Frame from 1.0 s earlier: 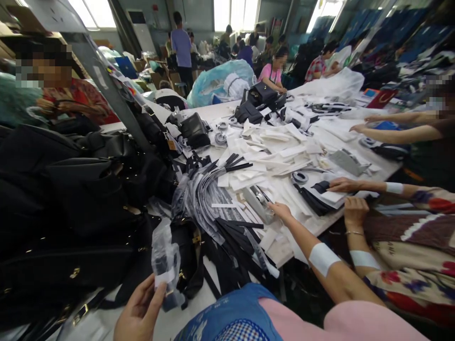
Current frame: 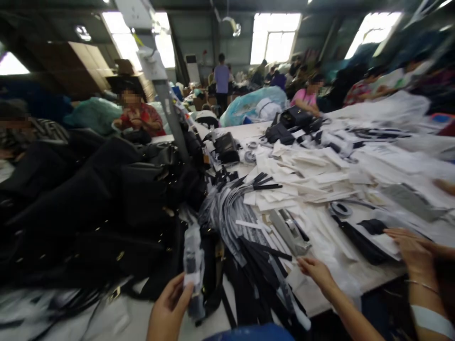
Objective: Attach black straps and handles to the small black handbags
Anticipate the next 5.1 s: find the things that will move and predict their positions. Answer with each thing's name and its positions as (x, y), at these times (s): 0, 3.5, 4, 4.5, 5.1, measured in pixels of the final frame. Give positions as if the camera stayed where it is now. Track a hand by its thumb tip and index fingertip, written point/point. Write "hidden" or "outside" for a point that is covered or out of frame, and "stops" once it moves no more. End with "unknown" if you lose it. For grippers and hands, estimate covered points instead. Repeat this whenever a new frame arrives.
small black handbag: (208, 265) (164, 269) (180, 272) (185, 292) (171, 306)
left hand: (194, 283)/(190, 274) (139, 293)/(142, 291) (156, 297)/(161, 290) outside (162, 312)/(165, 300)
right hand: (294, 257)/(296, 262) (161, 294)/(170, 281) (191, 276)/(184, 291) unknown

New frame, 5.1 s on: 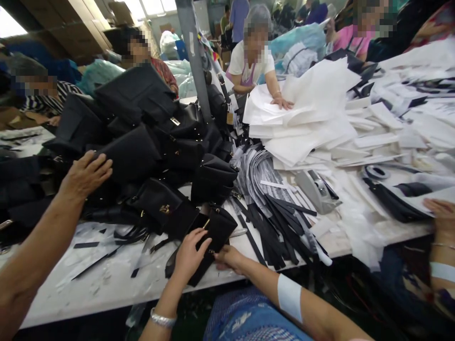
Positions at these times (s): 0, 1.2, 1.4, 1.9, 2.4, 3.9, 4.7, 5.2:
small black handbag: (210, 239) (212, 266) (212, 265) hidden hidden (209, 267) stops
black handle strap in clear sleeve: hidden hidden hidden (227, 223) (248, 226) (232, 299) (216, 313) (207, 317)
white-handled screwdriver: hidden (225, 236) (226, 238) (242, 239) stops
left hand: (207, 239)/(207, 233) (225, 281)/(224, 279) (224, 290)/(230, 278) unknown
right hand: (212, 257)/(213, 253) (234, 232)/(230, 230) (226, 224)/(227, 223) (225, 208)/(224, 205) (245, 192)/(243, 200) (253, 255)/(242, 260) (263, 271)/(256, 261) (262, 261)/(257, 259)

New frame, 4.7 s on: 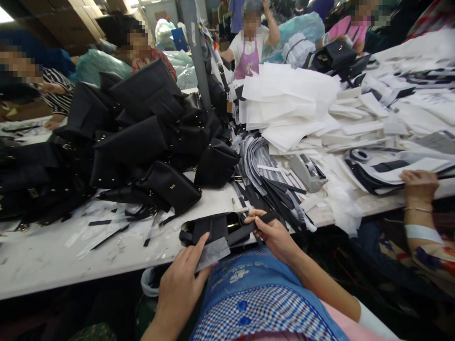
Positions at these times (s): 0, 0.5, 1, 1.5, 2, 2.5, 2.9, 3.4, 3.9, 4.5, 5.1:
small black handbag: (213, 230) (213, 230) (213, 230) (213, 230) (213, 230) (213, 230) (213, 230) (213, 230) (216, 230) (217, 234) (222, 234)
black handle strap in clear sleeve: (220, 247) (213, 253) (212, 250) (216, 248) (220, 253) (224, 254) (233, 253) (237, 245) (223, 237) (223, 230) (228, 224)
left hand: (205, 261)/(206, 235) (206, 266)/(203, 251) (201, 266)/(200, 252) (201, 265)/(200, 269) (209, 260)/(213, 282) (215, 258)/(218, 281) (226, 257)/(225, 280) (234, 247)/(236, 253) (231, 226)/(231, 235) (240, 222)/(238, 230) (241, 215)/(237, 227)
right hand: (256, 218)/(251, 214) (256, 215)/(253, 216) (254, 226)/(253, 218) (257, 218)/(254, 225) (265, 212)/(254, 218) (269, 214)/(259, 221) (272, 217)/(262, 225) (264, 219)/(255, 228) (252, 218)/(246, 212) (242, 224)/(240, 215) (253, 205)/(248, 213)

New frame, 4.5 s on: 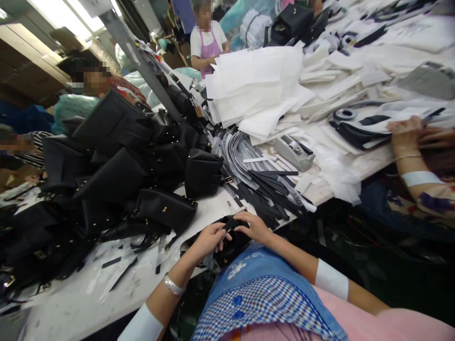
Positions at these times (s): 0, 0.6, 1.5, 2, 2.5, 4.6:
left hand: (230, 230)/(230, 238) (226, 225)/(227, 236) (211, 250)/(209, 257) (228, 234)/(230, 241) (227, 227)/(222, 240) (241, 243)/(241, 236)
right hand: (236, 229)/(232, 220) (237, 210)/(237, 218) (248, 204)/(248, 210) (240, 231)/(232, 223) (234, 230)/(230, 222) (222, 238)/(220, 234)

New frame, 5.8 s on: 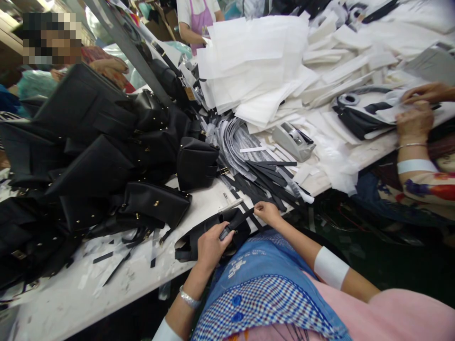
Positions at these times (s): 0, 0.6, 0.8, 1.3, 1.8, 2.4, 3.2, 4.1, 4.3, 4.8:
small black handbag: (210, 235) (212, 234) (213, 233) (214, 235) (218, 235) (219, 233) (216, 236) (212, 235) stops
white-handled screwdriver: (233, 204) (233, 204) (233, 204) (233, 204) (233, 204) (233, 204) (233, 204) (247, 217) (246, 220) (242, 228)
left hand: (231, 233)/(229, 223) (232, 232)/(230, 223) (231, 232)/(229, 223) (233, 234)/(227, 230) (234, 231)/(230, 230) (234, 230)/(229, 233) stops
right hand: (257, 211)/(255, 211) (258, 209)/(256, 208) (249, 208)/(244, 202) (237, 228)/(237, 228) (240, 227)/(235, 227) (239, 226)/(240, 226) (237, 213)/(237, 217) (242, 224)/(243, 227) (242, 227)/(243, 232) (239, 233)/(239, 237)

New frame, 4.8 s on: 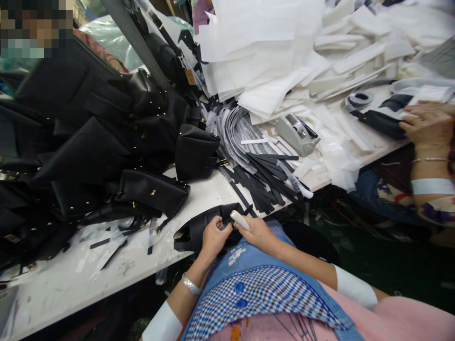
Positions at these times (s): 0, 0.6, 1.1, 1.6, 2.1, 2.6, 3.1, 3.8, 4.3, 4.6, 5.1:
small black handbag: (208, 228) (205, 228) (202, 229) (176, 245) (111, 313) (111, 313) (111, 313) (200, 232) (198, 237) (194, 244) (191, 249)
black handle strap in clear sleeve: (222, 227) (223, 230) (220, 231) (219, 228) (186, 265) (168, 248) (161, 249) (227, 220) (232, 210) (229, 217) (223, 222)
white-handled screwdriver: (240, 220) (245, 212) (235, 181) (222, 181) stops
left hand: (231, 224)/(227, 226) (232, 226)/(228, 225) (220, 213)/(225, 211) (210, 228)/(213, 218) (180, 277)/(190, 280) (121, 295)/(136, 291) (119, 272)/(135, 274) (190, 254)/(193, 238) (186, 245)/(186, 234) (183, 240)/(179, 225) (186, 244)/(175, 228)
right hand: (237, 225)/(237, 229) (236, 220)/(235, 225) (234, 190)/(233, 177) (228, 222)/(220, 221) (195, 250)/(185, 242) (193, 202)/(201, 198) (193, 232)/(202, 225) (195, 246)/(203, 242) (198, 231)/(202, 229) (190, 228)/(194, 227) (177, 241)/(184, 236)

